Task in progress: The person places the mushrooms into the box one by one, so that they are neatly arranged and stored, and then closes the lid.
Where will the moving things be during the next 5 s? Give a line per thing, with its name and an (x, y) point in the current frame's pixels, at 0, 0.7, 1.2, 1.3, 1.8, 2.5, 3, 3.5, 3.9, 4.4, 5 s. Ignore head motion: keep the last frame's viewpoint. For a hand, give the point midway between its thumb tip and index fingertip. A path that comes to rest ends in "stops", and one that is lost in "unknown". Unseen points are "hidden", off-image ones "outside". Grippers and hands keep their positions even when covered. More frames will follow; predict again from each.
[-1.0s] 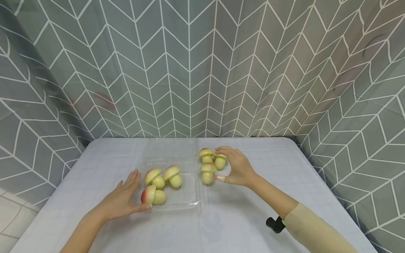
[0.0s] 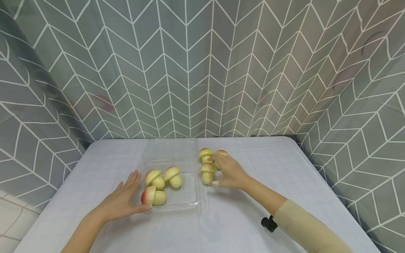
yellow toy mushroom with red-tipped cap: (208, 174) (207, 173) (209, 176) (210, 177) (215, 176) (220, 161) (222, 156) (220, 154) (218, 152) (212, 150) (203, 150)
right hand: (208, 173) (204, 176) (205, 179) (207, 180) (212, 178) (218, 163) (220, 158) (218, 155) (215, 152) (209, 151) (200, 152)

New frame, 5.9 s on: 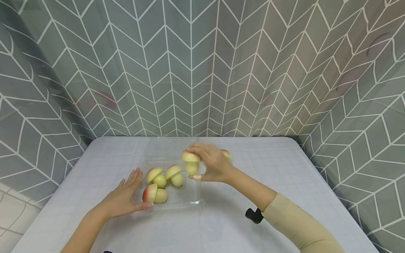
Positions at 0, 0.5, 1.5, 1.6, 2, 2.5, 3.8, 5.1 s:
yellow toy mushroom with red-tipped cap: (192, 162) (185, 176) (179, 186) (179, 187) stops
right hand: (188, 165) (180, 177) (175, 189) (175, 190) (176, 193) (176, 194) (180, 179) (215, 155)

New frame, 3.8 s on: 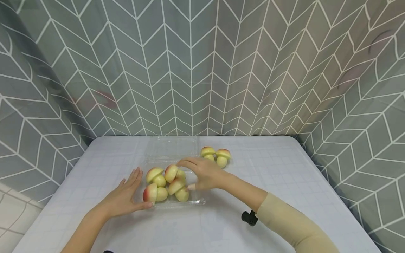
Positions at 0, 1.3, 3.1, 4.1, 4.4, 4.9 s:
right hand: (180, 179) (215, 154) (225, 153) (220, 156) stops

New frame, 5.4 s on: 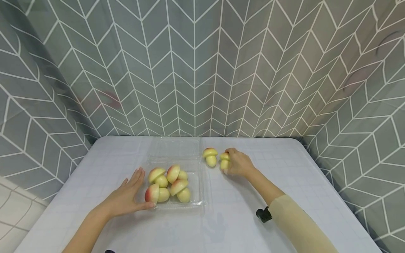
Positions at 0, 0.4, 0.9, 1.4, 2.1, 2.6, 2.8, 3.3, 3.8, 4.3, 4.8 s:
yellow toy mushroom with red-tipped cap: (225, 161) (228, 162) (233, 153) (235, 150) (232, 147) (226, 149) (221, 151) (209, 163) (197, 174) (193, 172) (193, 176)
right hand: (224, 162) (227, 163) (232, 154) (234, 150) (231, 148) (223, 151) (219, 153) (206, 164) (195, 176) (191, 175) (190, 178)

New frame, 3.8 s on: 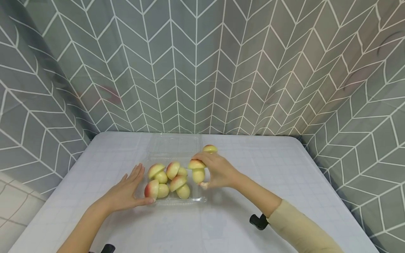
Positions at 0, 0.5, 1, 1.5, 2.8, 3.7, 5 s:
yellow toy mushroom with red-tipped cap: (197, 171) (194, 169) (193, 173) (192, 180) (192, 185) stops
right hand: (195, 173) (191, 172) (190, 175) (189, 181) (187, 179) (151, 189) (145, 189)

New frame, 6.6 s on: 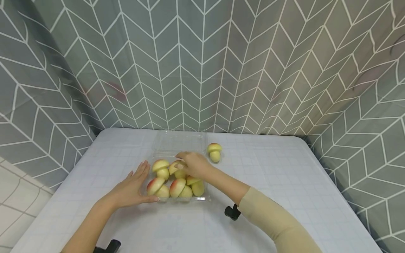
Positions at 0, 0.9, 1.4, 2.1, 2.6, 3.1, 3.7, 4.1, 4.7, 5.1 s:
yellow toy mushroom with red-tipped cap: (215, 153) (215, 153) (215, 153) (215, 153) (214, 153) (215, 154) (219, 164) (221, 162) (214, 154) (209, 152)
right hand: (173, 163) (191, 157) (211, 150) (214, 151) (213, 153) (213, 156) (217, 167) (219, 165) (211, 155) (206, 154)

